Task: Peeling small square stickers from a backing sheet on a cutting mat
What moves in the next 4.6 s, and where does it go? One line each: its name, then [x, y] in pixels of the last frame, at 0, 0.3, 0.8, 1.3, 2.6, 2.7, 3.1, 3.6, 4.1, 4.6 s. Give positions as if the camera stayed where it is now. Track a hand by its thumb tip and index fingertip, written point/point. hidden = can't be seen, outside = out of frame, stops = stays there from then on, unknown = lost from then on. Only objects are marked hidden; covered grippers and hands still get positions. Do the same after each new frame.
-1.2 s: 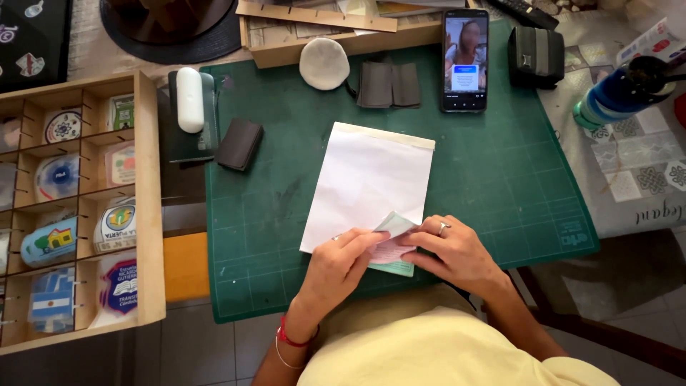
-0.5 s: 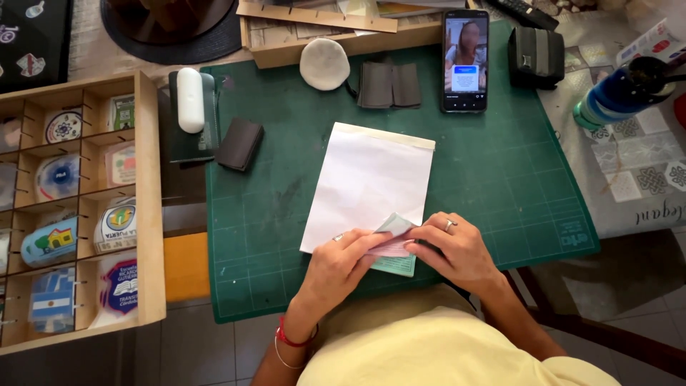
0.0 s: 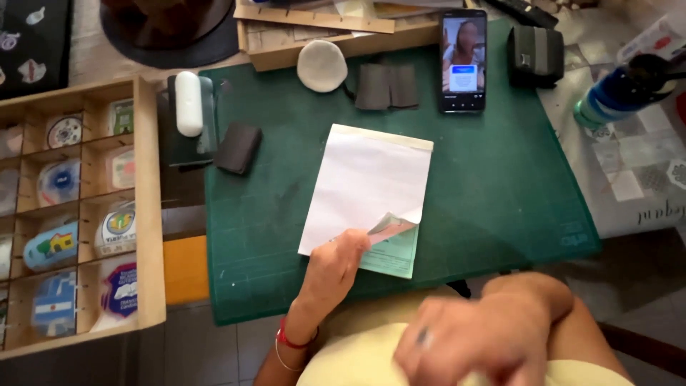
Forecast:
left hand: [359, 245]/[368, 244] [363, 246]/[390, 236] [364, 245]/[387, 229] [369, 248]/[388, 233] [380, 255]/[385, 240] [386, 262]/[386, 239] [370, 250]/[385, 240] [363, 246]/[381, 243] [368, 249]/[385, 243] [383, 262]/[387, 242]
right hand: [484, 385]/[434, 360] outside/[419, 380] [399, 272]/[396, 240] [396, 261]/[401, 237] [403, 259]/[410, 241] [404, 254]/[411, 239] [411, 249]/[412, 231] [403, 271]/[411, 248] [401, 262]/[406, 249] [404, 249]/[411, 239]

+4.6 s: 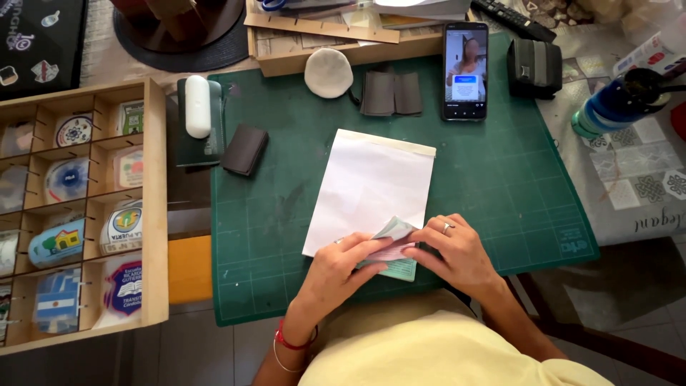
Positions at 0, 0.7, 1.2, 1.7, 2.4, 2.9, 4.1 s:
left hand: [384, 264]/[389, 245] [374, 247]/[397, 236] [373, 253]/[385, 251] [374, 254]/[388, 247] [368, 249]/[385, 246] [386, 265]/[388, 246] [364, 249]/[386, 244]
right hand: [404, 252]/[412, 243] [405, 275]/[405, 249] [406, 261]/[408, 244] [407, 253]/[411, 244] [406, 271]/[403, 247] [411, 251]/[413, 245] [404, 271]/[406, 251]

